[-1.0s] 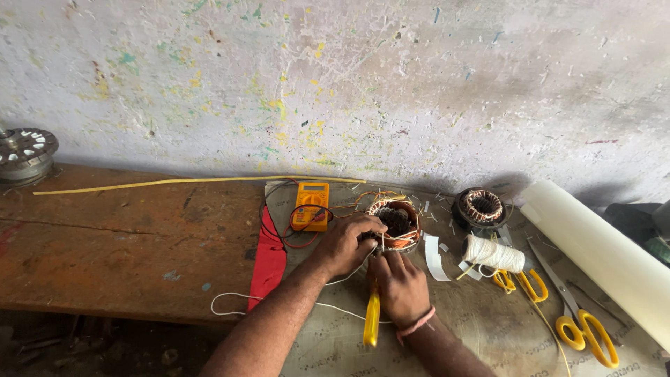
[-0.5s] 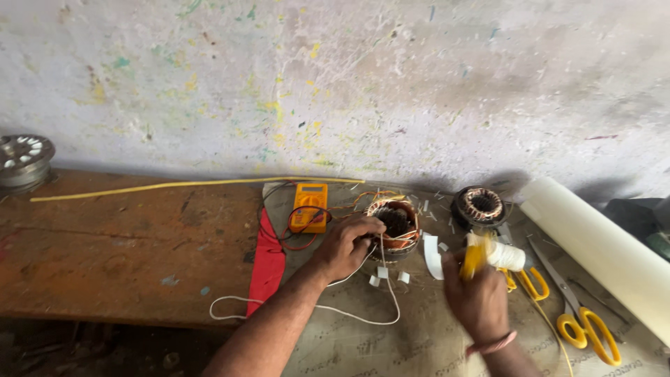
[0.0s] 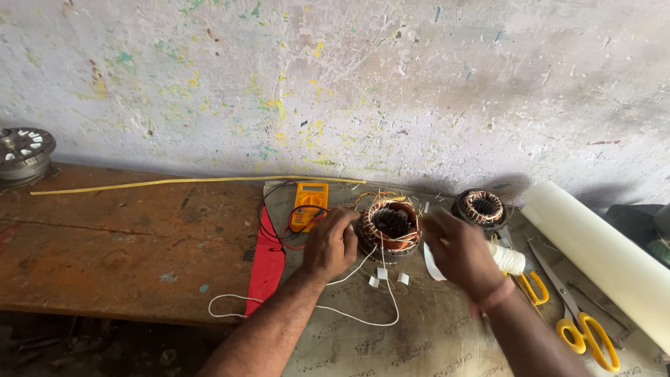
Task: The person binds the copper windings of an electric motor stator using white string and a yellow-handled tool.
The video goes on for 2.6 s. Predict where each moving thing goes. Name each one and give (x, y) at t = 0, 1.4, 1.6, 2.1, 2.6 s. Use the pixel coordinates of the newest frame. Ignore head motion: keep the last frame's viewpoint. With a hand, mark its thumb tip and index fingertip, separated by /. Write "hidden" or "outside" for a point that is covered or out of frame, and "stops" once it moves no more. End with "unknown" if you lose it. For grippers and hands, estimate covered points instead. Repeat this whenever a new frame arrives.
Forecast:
length of white string: (351, 316) (305, 307) (317, 305) (368, 307) (421, 306)
left hand: (348, 228)/(355, 216) (396, 271)/(375, 268) (391, 270)/(384, 270) (441, 352)/(432, 348) (378, 237)/(384, 218)
right hand: (428, 234)/(426, 225) (390, 228)/(388, 229) (446, 171)/(443, 169) (394, 247)/(386, 266) (435, 218)/(415, 228)

